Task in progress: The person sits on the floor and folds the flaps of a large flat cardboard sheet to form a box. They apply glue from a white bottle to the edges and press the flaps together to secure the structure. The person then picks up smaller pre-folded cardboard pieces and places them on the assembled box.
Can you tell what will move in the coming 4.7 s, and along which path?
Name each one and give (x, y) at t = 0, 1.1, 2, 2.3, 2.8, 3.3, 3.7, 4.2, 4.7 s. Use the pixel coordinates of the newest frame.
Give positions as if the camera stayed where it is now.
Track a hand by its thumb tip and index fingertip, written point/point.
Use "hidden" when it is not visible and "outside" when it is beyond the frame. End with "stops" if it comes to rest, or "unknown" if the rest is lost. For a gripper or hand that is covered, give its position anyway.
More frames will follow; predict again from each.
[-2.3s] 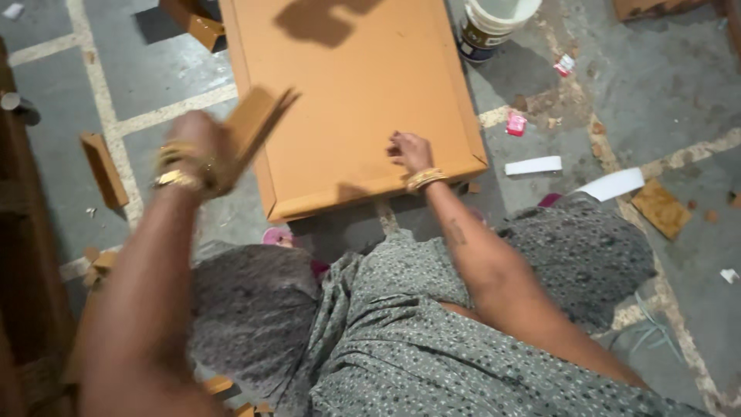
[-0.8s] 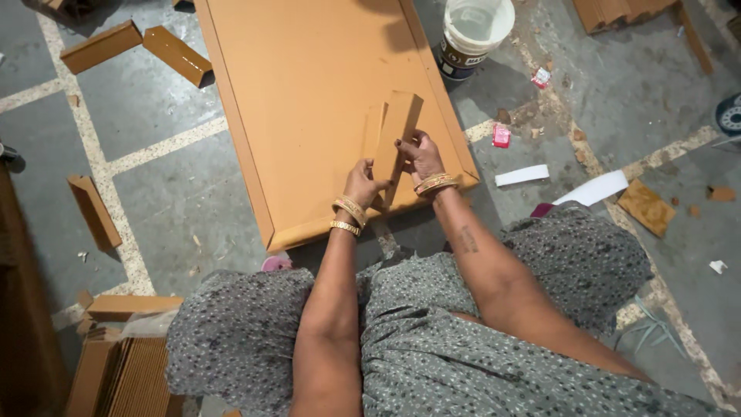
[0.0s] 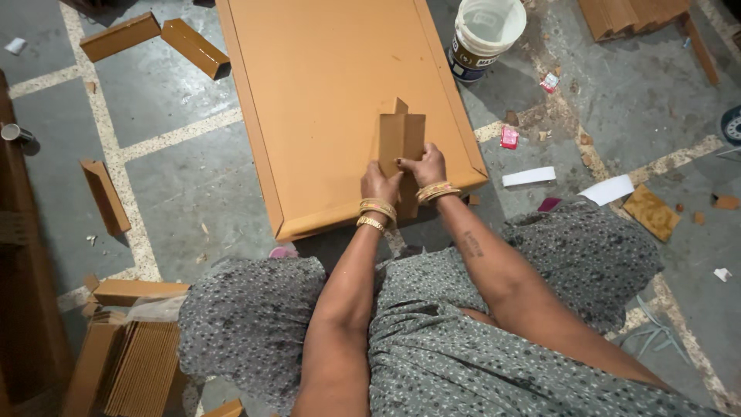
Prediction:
folded cardboard corner piece: (402, 156) (436, 151) stops
folded cardboard corner piece: hidden (390, 141) (388, 149) (383, 146) (385, 137) (383, 141) (383, 139) (373, 143) (392, 137)
left hand: (402, 172)/(384, 166) (388, 179)/(371, 170) (393, 187)/(370, 171) (393, 178)/(370, 170) (390, 175)/(368, 164) (390, 176)/(368, 160) (387, 173)/(365, 157) (376, 173)/(363, 167) (387, 161)/(379, 155)
right hand: (400, 160)/(411, 148) (386, 166)/(397, 166) (390, 158)/(397, 147) (388, 156)/(394, 149) (389, 150)/(394, 142) (388, 154)/(394, 149) (383, 157)/(397, 145) (374, 160)/(383, 149) (397, 150)/(402, 140)

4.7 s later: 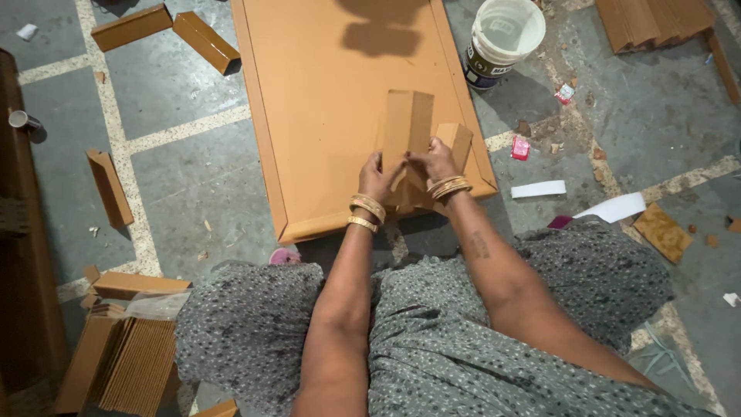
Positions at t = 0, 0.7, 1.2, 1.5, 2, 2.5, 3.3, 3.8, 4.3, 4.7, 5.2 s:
folded cardboard corner piece: (406, 139) (410, 130) (421, 126) stops
folded cardboard corner piece: hidden (359, 145) (359, 135) (380, 124) (383, 130) (387, 131) (378, 139) stops
folded cardboard corner piece: hidden hidden hidden (349, 137) (349, 137) (345, 161) (377, 137) (385, 149) (355, 168) (316, 139) (380, 106)
left hand: (400, 162)/(391, 155) (359, 180)/(338, 173) (366, 172)/(348, 169) (381, 167)/(372, 155) (385, 170)/(367, 164) (341, 191)/(321, 179) (375, 171)/(364, 157) (382, 183)/(367, 177) (330, 202)/(323, 180) (298, 174)/(298, 172) (361, 133)/(362, 136)
right hand: (410, 151)/(416, 141) (427, 130)/(435, 122) (366, 157)/(367, 166) (376, 142)/(381, 137) (381, 151)/(388, 147) (378, 163)/(379, 162) (372, 150)/(377, 137) (385, 164)/(393, 160) (542, 237)/(542, 230) (573, 256)/(579, 263) (584, 245)/(593, 259)

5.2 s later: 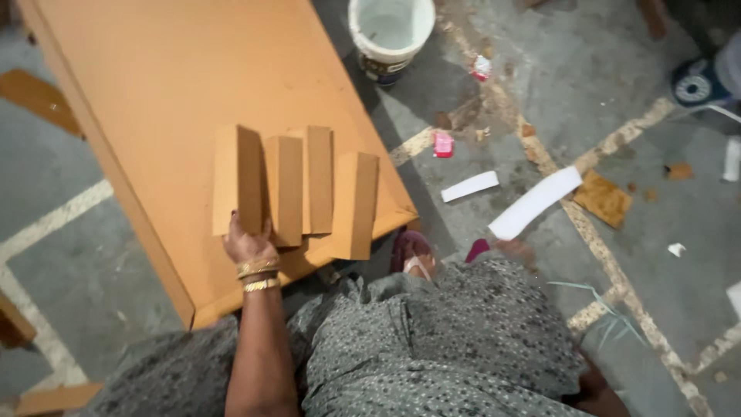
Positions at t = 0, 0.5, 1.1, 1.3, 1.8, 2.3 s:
folded cardboard corner piece: (237, 181) (271, 168) (282, 152) (281, 153) (275, 164) (281, 164)
long white foam strip: (535, 203) (464, 210) (322, 11) (307, 5) outside (359, 12)
left hand: (233, 213)/(237, 212) (258, 217)/(257, 213) (275, 210)/(273, 200) (276, 214)/(273, 204) (271, 217)/(271, 206) (269, 217)/(272, 211)
right hand: (517, 225)/(530, 234) (507, 202)/(526, 209) (397, 0)/outside (348, 17)/(352, 2) outside/(412, 3) (404, 11)/(402, 19)

